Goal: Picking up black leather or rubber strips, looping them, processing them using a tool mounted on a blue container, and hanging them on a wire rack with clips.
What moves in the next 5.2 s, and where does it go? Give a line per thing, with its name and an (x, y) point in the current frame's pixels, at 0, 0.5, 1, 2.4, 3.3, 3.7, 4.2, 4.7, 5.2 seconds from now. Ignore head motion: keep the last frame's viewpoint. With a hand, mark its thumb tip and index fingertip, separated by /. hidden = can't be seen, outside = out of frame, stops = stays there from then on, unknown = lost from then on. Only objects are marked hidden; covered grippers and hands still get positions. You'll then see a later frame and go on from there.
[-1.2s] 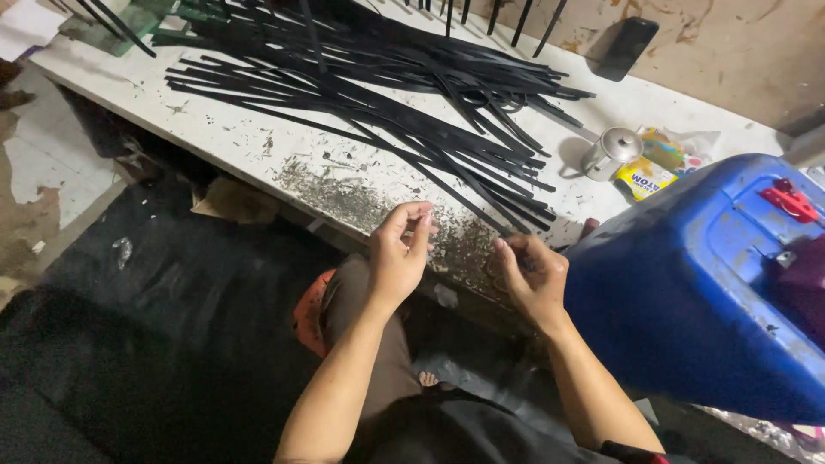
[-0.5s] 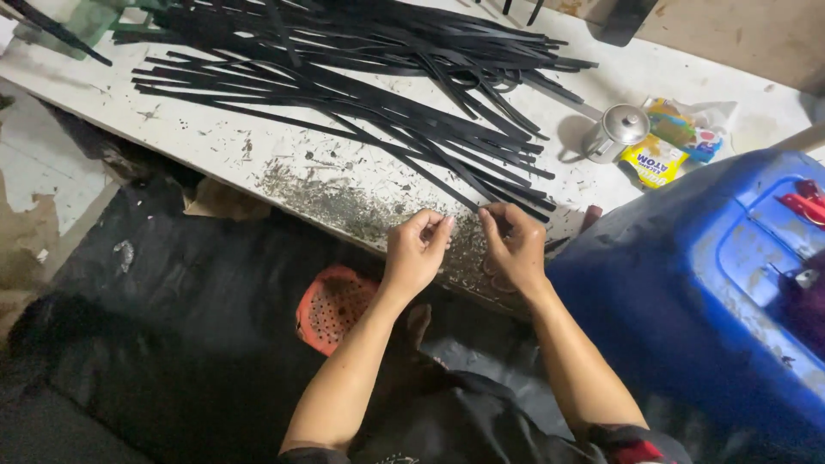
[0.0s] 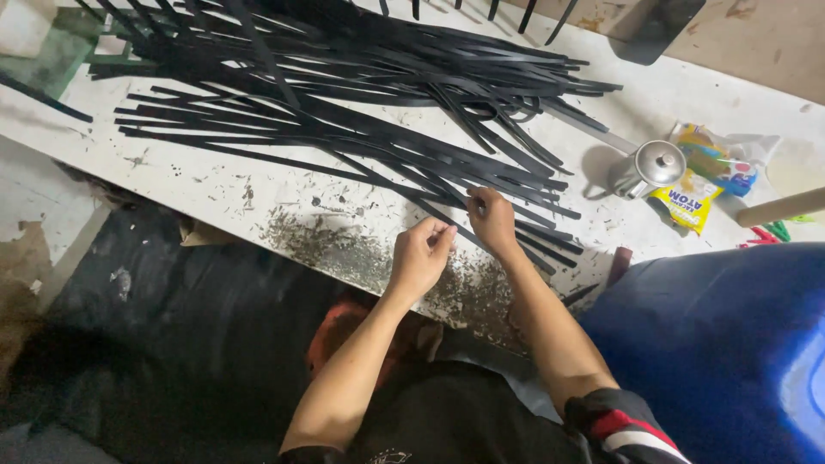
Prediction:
long black leather strip: hidden (355, 144) (362, 141) (419, 170) (410, 177) (417, 178) stops
left hand: (453, 229)/(453, 236) (450, 217)/(445, 228) (457, 213)/(460, 218) (499, 219)/(490, 208) (478, 243)/(476, 222) (484, 250)/(483, 224) (485, 248)/(485, 229) (486, 257)/(488, 234) (482, 259)/(485, 240)
right hand: (470, 200)/(469, 194) (481, 197)/(481, 190) (476, 191)/(474, 195) (509, 222)/(505, 228) (491, 241)/(493, 239) (500, 250)/(494, 245) (492, 246)/(500, 242) (496, 261)/(498, 253) (498, 251)/(495, 253)

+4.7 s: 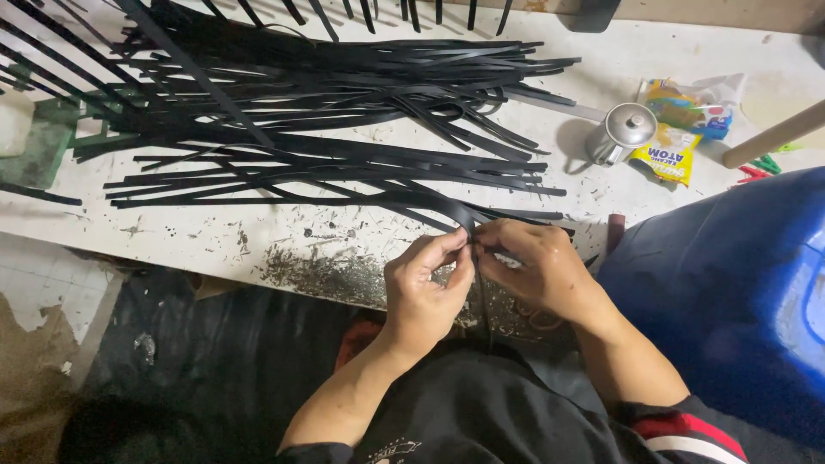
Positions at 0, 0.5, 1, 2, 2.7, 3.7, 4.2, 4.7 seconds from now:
long black leather strip: (387, 196) (384, 197) (388, 197) (384, 196) (393, 195) (399, 204) (403, 210) (396, 213)

